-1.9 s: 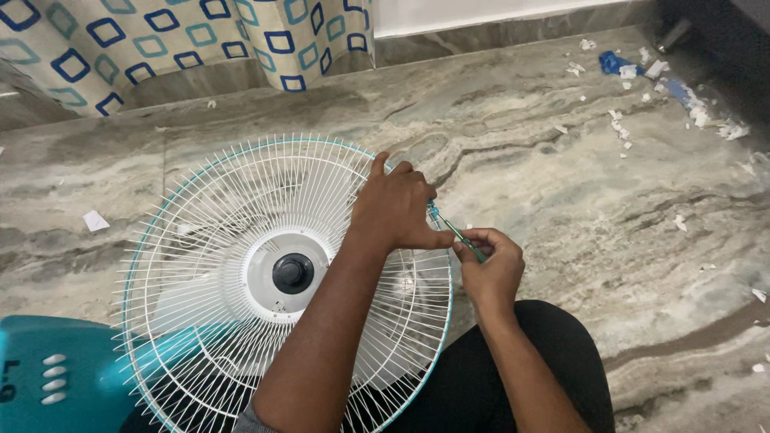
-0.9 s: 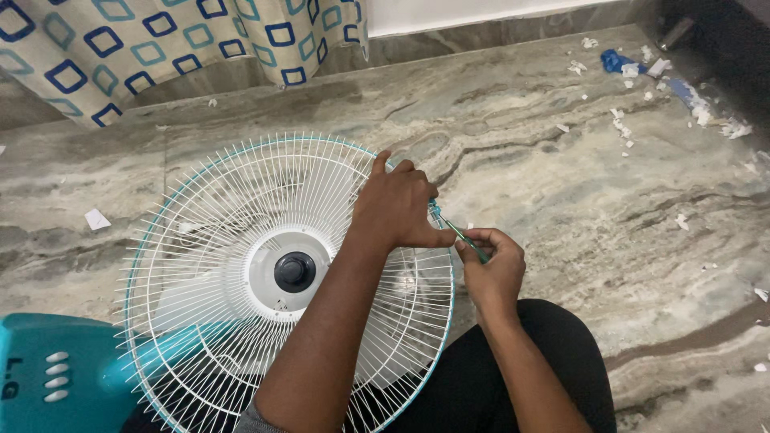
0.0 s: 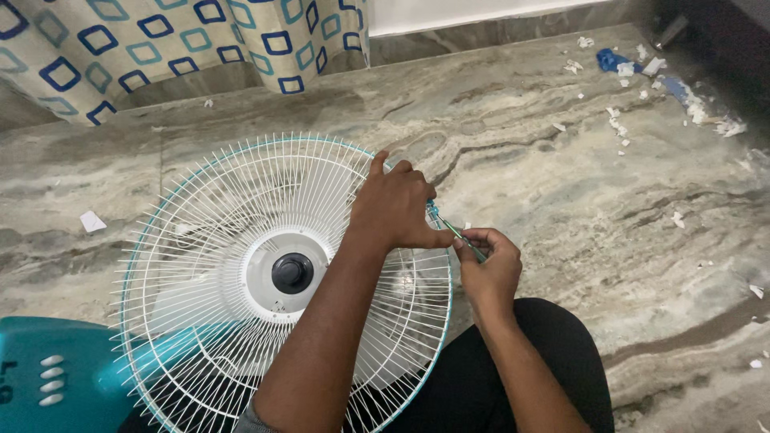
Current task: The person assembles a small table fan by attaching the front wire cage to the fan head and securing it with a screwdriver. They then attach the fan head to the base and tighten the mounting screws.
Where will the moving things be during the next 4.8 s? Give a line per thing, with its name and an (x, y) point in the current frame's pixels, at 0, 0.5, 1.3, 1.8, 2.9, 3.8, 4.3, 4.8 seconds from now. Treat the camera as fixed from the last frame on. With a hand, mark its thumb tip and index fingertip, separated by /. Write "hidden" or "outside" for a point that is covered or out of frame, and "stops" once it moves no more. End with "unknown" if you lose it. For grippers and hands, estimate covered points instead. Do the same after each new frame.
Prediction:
small green screwdriver: (464, 239) (457, 235) (457, 232) (461, 239) (455, 235) (452, 234) (456, 236) (450, 234)
right hand: (457, 240)/(461, 235) (462, 236)/(456, 242) (466, 234)/(458, 243) (452, 237)/(456, 234) (463, 233)/(456, 239) (461, 225)/(454, 236) (448, 239)/(449, 232) (450, 234)/(446, 234)

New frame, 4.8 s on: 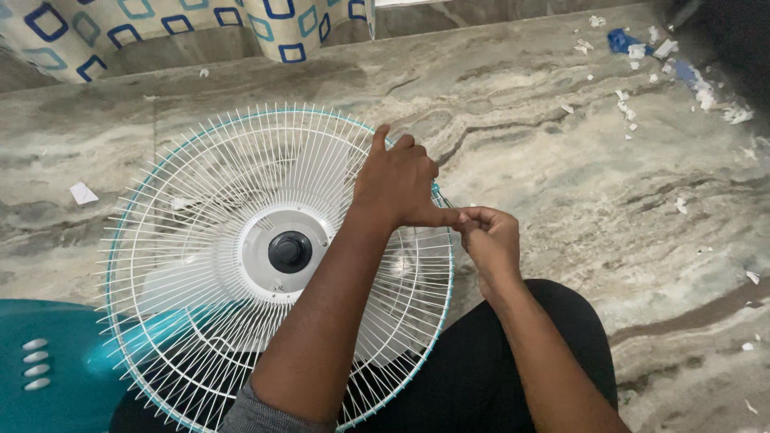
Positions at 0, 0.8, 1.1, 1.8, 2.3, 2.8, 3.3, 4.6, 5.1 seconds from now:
left hand: (465, 225)/(420, 183) (446, 219)/(415, 187) (450, 218)/(418, 185) (452, 223)/(416, 188) (447, 221)/(416, 186) (455, 222)/(415, 187) (455, 223)/(414, 187) (456, 223)/(415, 189) (465, 223)/(415, 190)

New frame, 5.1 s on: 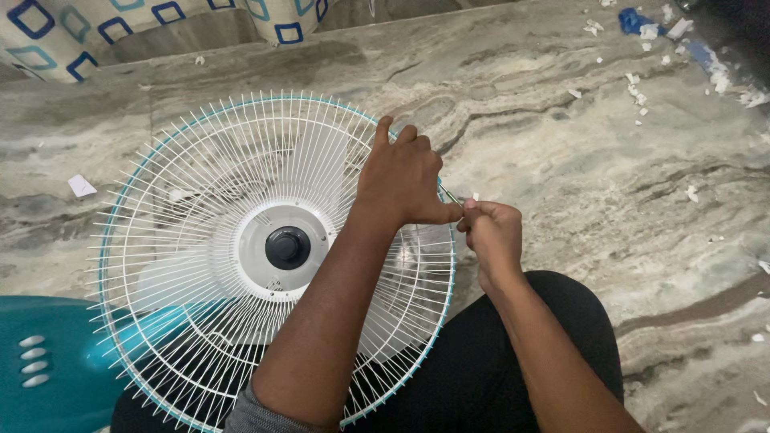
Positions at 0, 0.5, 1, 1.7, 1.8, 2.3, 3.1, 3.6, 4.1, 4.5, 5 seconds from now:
teal and white table fan: (272, 257) (274, 259) (274, 262) (274, 257) (269, 256) (252, 257) (260, 261) (257, 257) (281, 224) (233, 92) (248, 67)
small green screwdriver: (460, 202) (465, 208) (462, 210) (460, 200) (463, 200) (475, 231) (479, 293) (461, 299) (508, 262) (666, 46) (614, 10)
left hand: (471, 214)/(418, 180) (463, 219)/(420, 178) (458, 215)/(422, 182) (458, 209)/(435, 151) (443, 206)/(422, 146) (323, 211)/(276, 145) (149, 198)/(127, 219) (128, 199)/(146, 230) (108, 188)/(132, 188) outside/(30, 117) (81, 181)/(62, 140)
right hand: (466, 199)/(454, 212) (456, 206)/(460, 204) (470, 196)/(454, 220) (466, 200)/(457, 223) (467, 204)/(457, 225) (446, 225)/(454, 226) (448, 282)/(448, 285) (410, 319)/(429, 291) (464, 277)/(475, 241) (536, 128)/(570, 31) (521, 90)/(545, 0)

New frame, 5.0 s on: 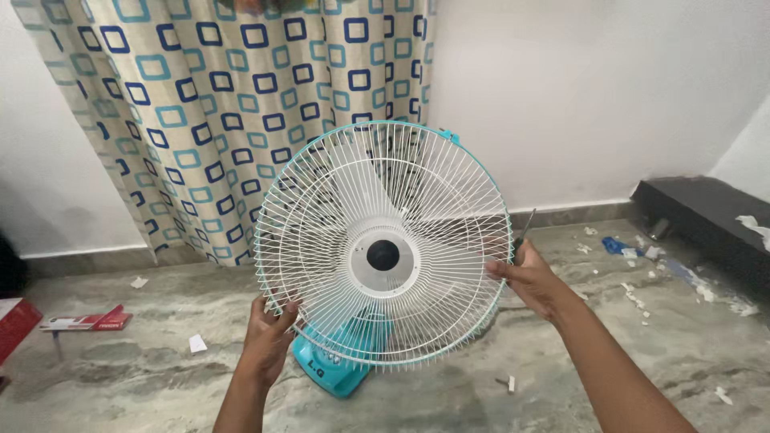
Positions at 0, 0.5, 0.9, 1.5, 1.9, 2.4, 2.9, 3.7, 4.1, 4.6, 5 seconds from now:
teal and white table fan: (380, 259) (382, 255) (385, 253) (368, 243) (370, 241) (372, 239) (376, 248) stops
small green screwdriver: (521, 238) (513, 264) (515, 279) (476, 281) (475, 277) (484, 272) (497, 280) (500, 290) (498, 288) (492, 293) (494, 298)
left hand: (293, 307)/(278, 293) (300, 302)/(279, 287) (306, 299)/(281, 285) (290, 299)/(277, 287) (308, 349)/(287, 337) (360, 390)/(329, 367) (373, 390)/(345, 369) (319, 281)/(272, 254) (319, 281)/(263, 260) (321, 283)/(259, 265) (330, 289)/(269, 273)
right hand: (492, 264)/(499, 235) (476, 263)/(497, 258) (477, 279)/(502, 271) (439, 288)/(467, 272) (439, 285)/(462, 267) (441, 283)/(467, 263) (449, 301)/(478, 272) (460, 302)/(488, 284) (460, 298)/(485, 281) (458, 303)/(482, 287) (457, 306)/(481, 290)

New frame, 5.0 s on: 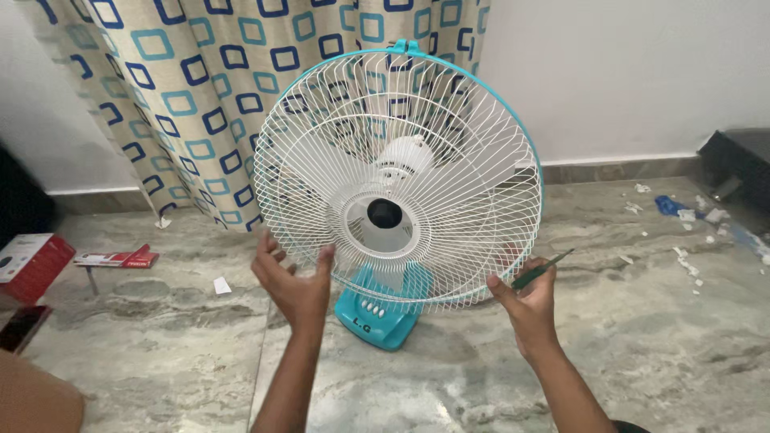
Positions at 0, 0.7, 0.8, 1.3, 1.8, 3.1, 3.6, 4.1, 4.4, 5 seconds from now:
teal and white table fan: (391, 208) (361, 237) (359, 239) (362, 239) (367, 216) (299, 242) (296, 245) (315, 231) (314, 237) (298, 236)
small green screwdriver: (538, 272) (511, 293) (508, 297) (508, 302) (506, 295) (429, 329) (438, 333) (474, 322) (523, 333) (486, 329)
left hand: (340, 250)/(269, 228) (360, 286)/(295, 274) (357, 288)/(295, 276) (353, 284)/(304, 276) (351, 262)/(293, 241) (289, 255)/(293, 249) (288, 291)/(281, 281) (404, 350)/(370, 318) (416, 347)/(345, 322) (405, 340)/(376, 320)
right hand: (490, 278)/(521, 259) (454, 316)/(495, 285) (452, 319)/(494, 288) (454, 323)/(496, 296) (454, 312)/(492, 289) (393, 344)/(411, 320) (406, 339)/(425, 328) (457, 324)/(463, 331) (524, 342)/(532, 334) (478, 332)/(486, 330)

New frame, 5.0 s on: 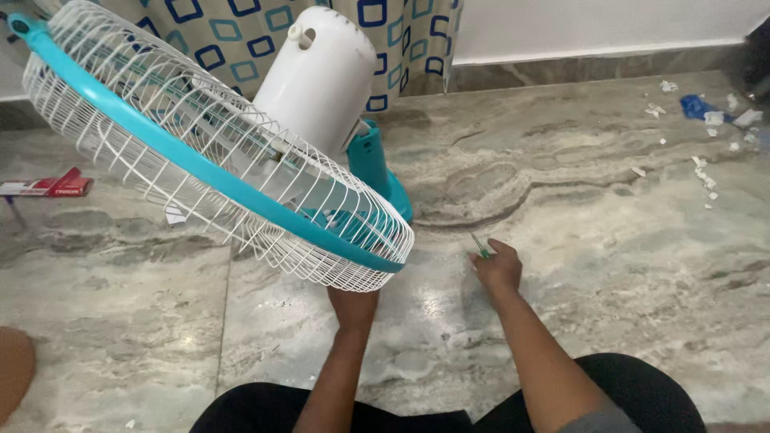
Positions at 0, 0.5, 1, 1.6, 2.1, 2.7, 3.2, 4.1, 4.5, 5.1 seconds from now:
teal and white table fan: (250, 147) (244, 164) (246, 171) (251, 196) (252, 199) (251, 176) (252, 185) (260, 187) (256, 195) (238, 197)
small green screwdriver: (482, 250) (405, 228) (399, 253) (392, 284) (410, 282) (431, 261) (403, 252) (405, 236) (403, 234) (400, 226)
mounting screw with white knob: hidden hidden hidden hidden hidden (399, 280) (361, 265) (363, 256) (345, 254) (338, 266)
left hand: (391, 267)/(357, 246) (358, 249)/(338, 232) (351, 250)/(331, 233) (313, 286)/(296, 257) (383, 368)/(252, 351) (316, 356)/(270, 313) (323, 359)/(264, 311) (337, 364)/(274, 315) (342, 376)/(285, 322) (383, 324)/(384, 293)
right hand: (473, 254)/(482, 252) (397, 238)/(400, 211) (392, 239)/(396, 209) (399, 286)/(398, 276) (395, 285)/(400, 281) (398, 270)/(404, 263) (366, 249)/(385, 249) (367, 226)/(380, 235) (371, 222)/(379, 233) (358, 230)/(377, 239)

